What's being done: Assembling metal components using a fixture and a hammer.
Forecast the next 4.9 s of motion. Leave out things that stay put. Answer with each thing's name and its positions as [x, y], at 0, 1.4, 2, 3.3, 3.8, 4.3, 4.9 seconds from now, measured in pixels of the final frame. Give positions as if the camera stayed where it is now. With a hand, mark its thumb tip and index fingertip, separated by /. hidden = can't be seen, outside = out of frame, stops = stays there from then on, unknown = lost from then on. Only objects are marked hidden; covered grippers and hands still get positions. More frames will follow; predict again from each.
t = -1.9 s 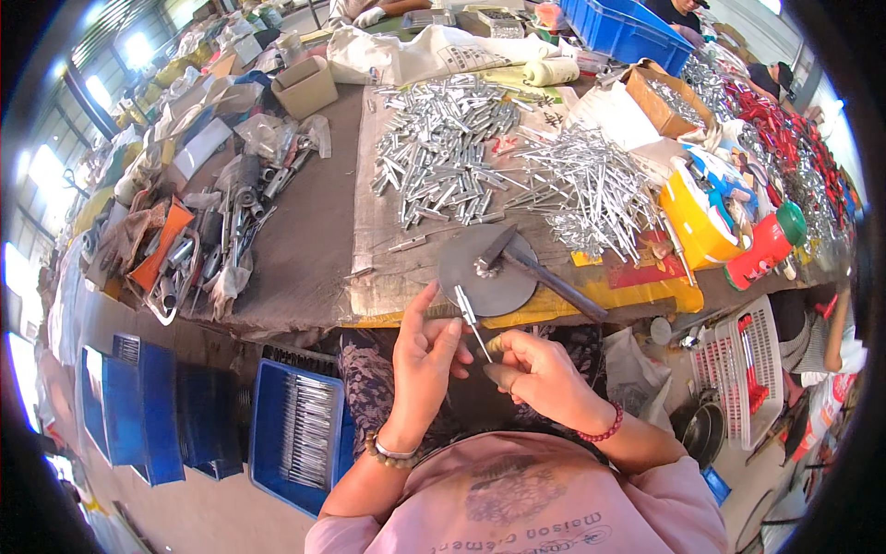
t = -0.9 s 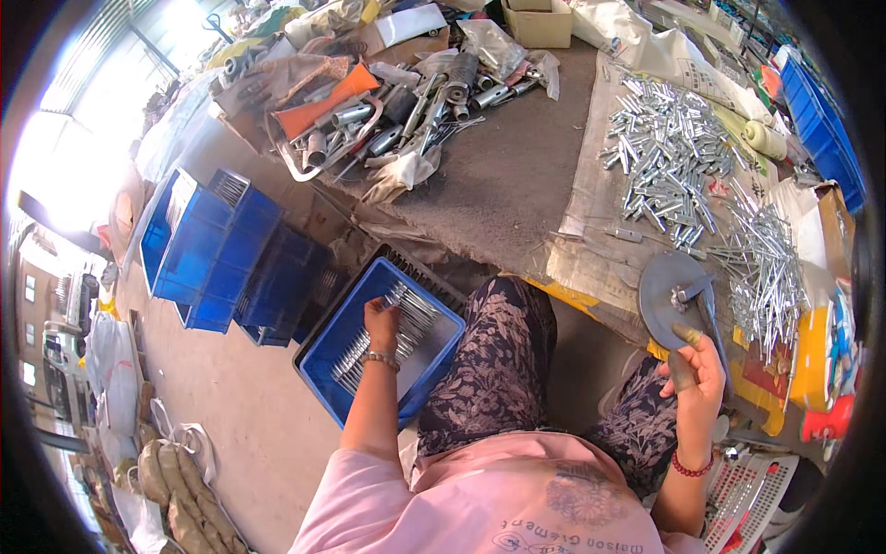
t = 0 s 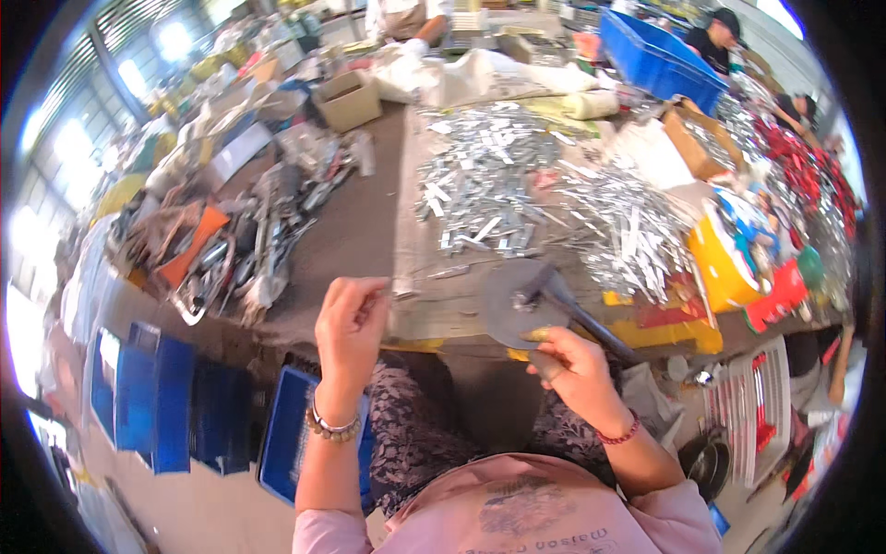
short silver socket: [448, 271] [492, 325] stops
left hand: [375, 299]/[374, 286] [486, 333]/[485, 322] stops
right hand: [529, 359]/[525, 339] [550, 335]/[551, 331] [548, 330]/[550, 335] [587, 279]/[590, 276] [581, 287]/[584, 279] [543, 308]/[546, 298] [516, 329]/[518, 321]

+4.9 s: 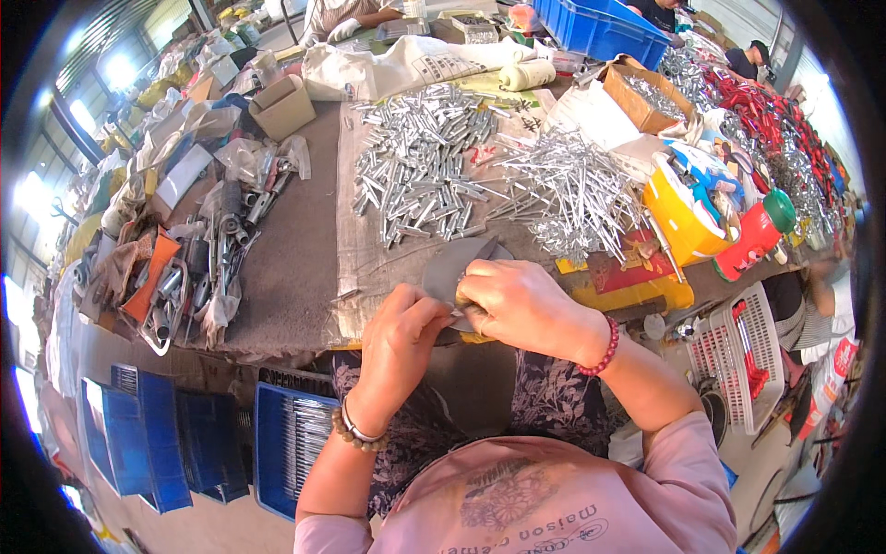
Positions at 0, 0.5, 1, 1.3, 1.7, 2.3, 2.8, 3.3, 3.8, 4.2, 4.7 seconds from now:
dark metal hammer: [487, 252] [489, 267] [488, 295] [493, 292] [489, 300] [497, 279] [507, 275] stops
short silver socket: [451, 314] [452, 313] [450, 310] [453, 308] [447, 309] [451, 310] [452, 306] [428, 328] [300, 434] [300, 414] hidden
thin silver rod: [481, 309] [480, 309] [479, 304] [478, 302] [497, 295] [484, 301] [477, 341] [453, 369] hidden hidden hidden
left hand: [439, 319]/[442, 311] [442, 318]/[441, 310] [445, 317]/[441, 308] [444, 317]/[440, 308] [443, 316]/[440, 308] [443, 318]/[440, 306] [436, 320]/[431, 291] [431, 347]/[404, 315] [314, 424]/[300, 420] [303, 412]/[292, 414] [245, 359]/[249, 359]
right hand: [472, 311]/[473, 302] [509, 293]/[503, 280] [526, 324]/[497, 293] [525, 332]/[493, 298] [520, 333]/[488, 298] [522, 303]/[503, 275] [493, 361]/[497, 344] [471, 393]/[467, 366] [512, 311]/[509, 283] [519, 309]/[520, 278] [505, 332]/[496, 314]

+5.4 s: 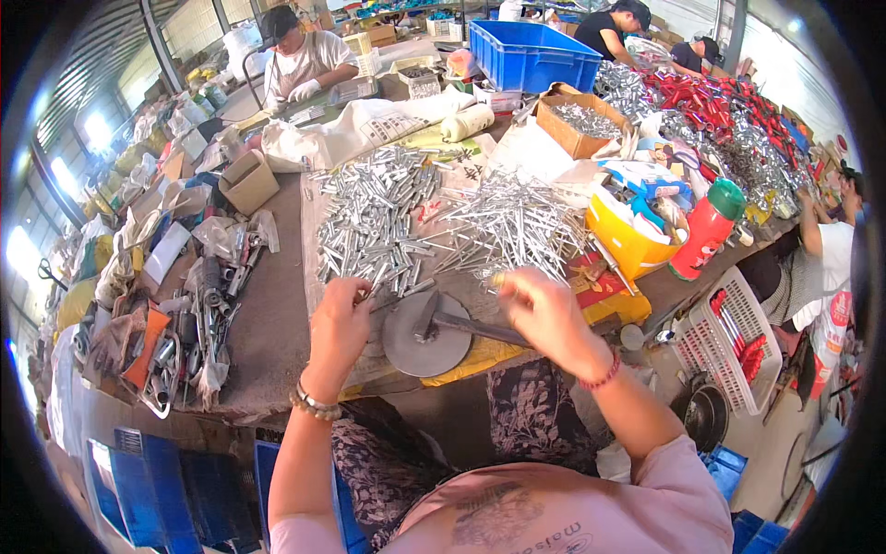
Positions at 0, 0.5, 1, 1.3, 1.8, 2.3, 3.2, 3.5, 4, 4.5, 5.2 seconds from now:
short silver socket: [370, 292] [373, 329] [412, 353] [412, 356] [408, 363] [406, 364] [408, 364] [408, 364] [410, 365] [411, 363] [403, 363]
left hand: [369, 303]/[370, 288] [368, 337]/[378, 309] [410, 360]/[404, 352] [408, 363]/[404, 352] [410, 370]/[405, 358] [409, 373]/[405, 362] [411, 372]/[406, 362] [411, 371]/[405, 362] stops
right hand: [504, 306]/[491, 292] [517, 261]/[517, 264] [464, 356]/[455, 353] [458, 355]/[450, 352] [453, 362]/[447, 359] [501, 292]/[500, 292] [496, 295]/[495, 292] [484, 303]/[480, 298] [450, 328]/[444, 324] [431, 350]/[401, 329] [417, 361]/[382, 333]

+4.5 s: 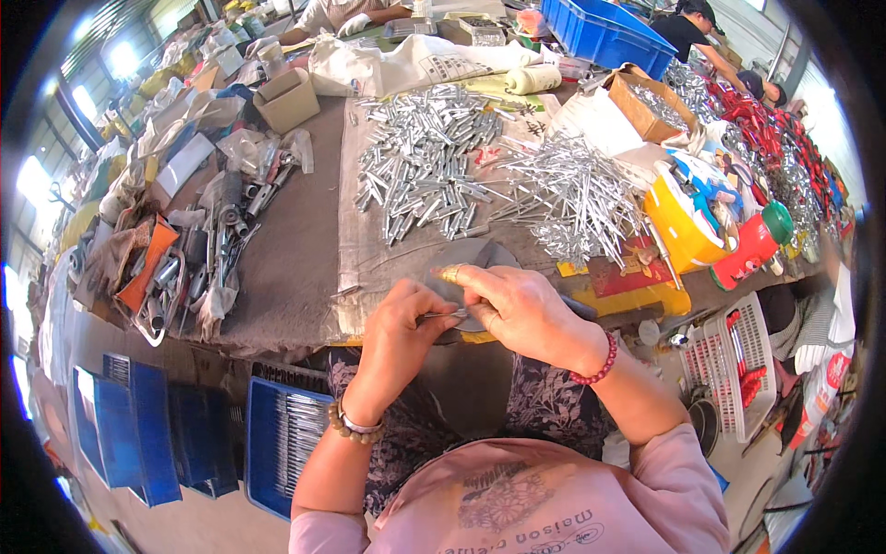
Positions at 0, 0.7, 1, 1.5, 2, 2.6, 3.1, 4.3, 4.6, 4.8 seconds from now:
dark metal hammer: [490, 256] [490, 256] [510, 278] [490, 311] [499, 296] [502, 284] stops
short silver socket: [447, 314] [438, 313] [448, 314] [438, 318] [443, 315] [445, 314] [445, 317] [427, 331] [328, 373] [291, 426]
thin silver rod: [488, 309] [492, 308] [494, 307] [505, 307] [480, 308] [483, 308] [483, 321] [454, 372] [362, 407] hidden
left hand: [449, 322]/[443, 312] [452, 319]/[442, 308] [451, 325]/[442, 313] [449, 328]/[438, 316] [446, 326]/[436, 314] [446, 324]/[439, 312] [444, 327]/[442, 310] [434, 349]/[404, 318] [337, 386]/[312, 371] [304, 422]/[287, 418]
right hand: [475, 303]/[450, 274] [459, 313]/[427, 275] [532, 299]/[520, 270] [527, 342]/[494, 311] [528, 331]/[501, 297] [522, 308]/[508, 276] [513, 339]/[519, 337] [466, 393]/[465, 376] [500, 328]/[495, 302] [507, 311]/[503, 287]

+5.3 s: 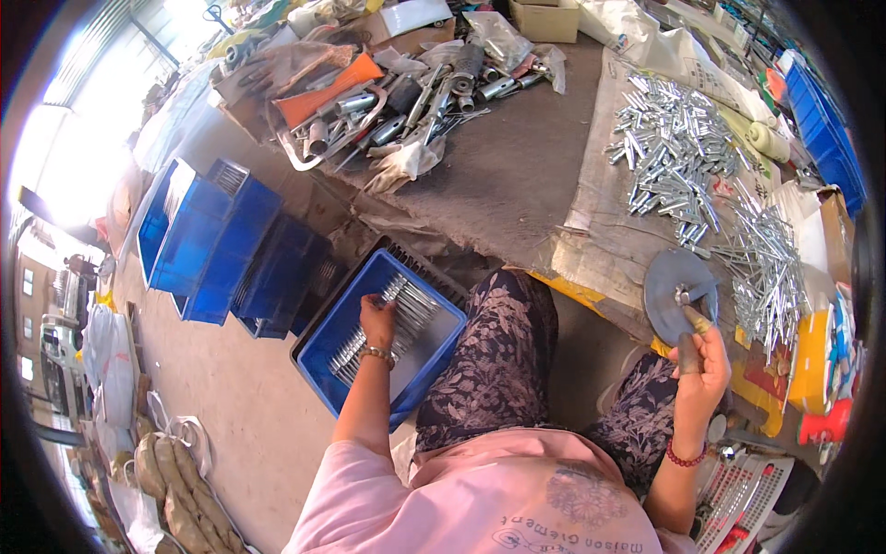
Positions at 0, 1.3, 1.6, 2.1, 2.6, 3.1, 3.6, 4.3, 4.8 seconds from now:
short silver socket: hidden [612, 247] [637, 303] [642, 307] [637, 309] [635, 311] [639, 312] stops
thin silver rod: hidden hidden [765, 319] [669, 325] [667, 326] [655, 323] [669, 328] hidden hidden
left hand: [387, 305]/[370, 299] [595, 250]/[606, 225] [614, 307]/[633, 291] [629, 308]/[636, 298] [624, 310]/[633, 298] [626, 311]/[633, 301] stops
right hand: [680, 339]/[688, 311] [748, 347]/[762, 329] [757, 347]/[769, 330] [681, 344]/[686, 341] [683, 344]/[687, 342] [693, 331]/[694, 324] [728, 310]/[730, 311] [661, 326]/[673, 313] [658, 324]/[668, 312]

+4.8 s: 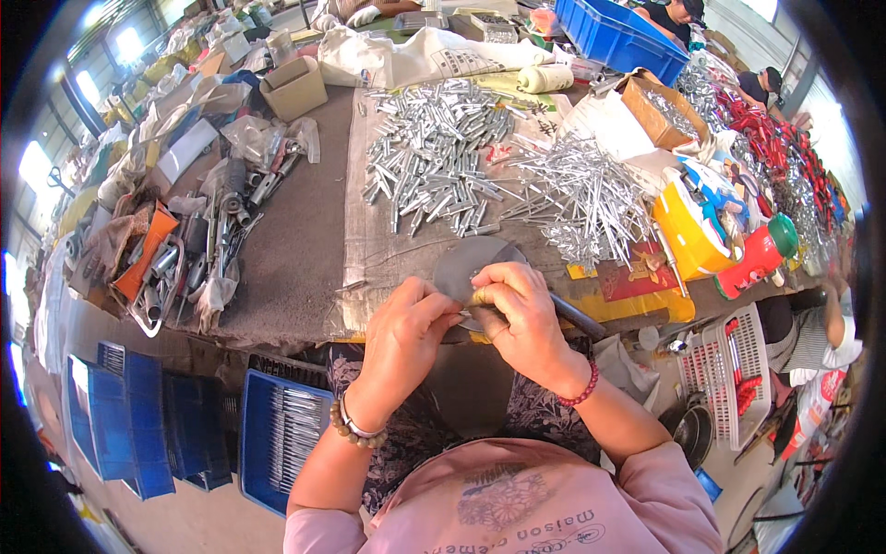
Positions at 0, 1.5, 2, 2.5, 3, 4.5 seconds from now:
short silver socket: [461, 314] [458, 317] [458, 319] [378, 334] [289, 420] hidden
thin silver rod: hidden [489, 329] [473, 362] [403, 384] hidden hidden
left hand: [452, 318]/[451, 308] [447, 320]/[451, 300] [434, 338]/[414, 299] [380, 358]/[348, 328] [294, 419]/[283, 419] [420, 274]/[419, 249]
right hand: [481, 314]/[480, 300] [514, 345]/[525, 338] [478, 387]/[479, 371] [489, 367]/[482, 344] [523, 314]/[518, 295] [592, 244]/[590, 234]

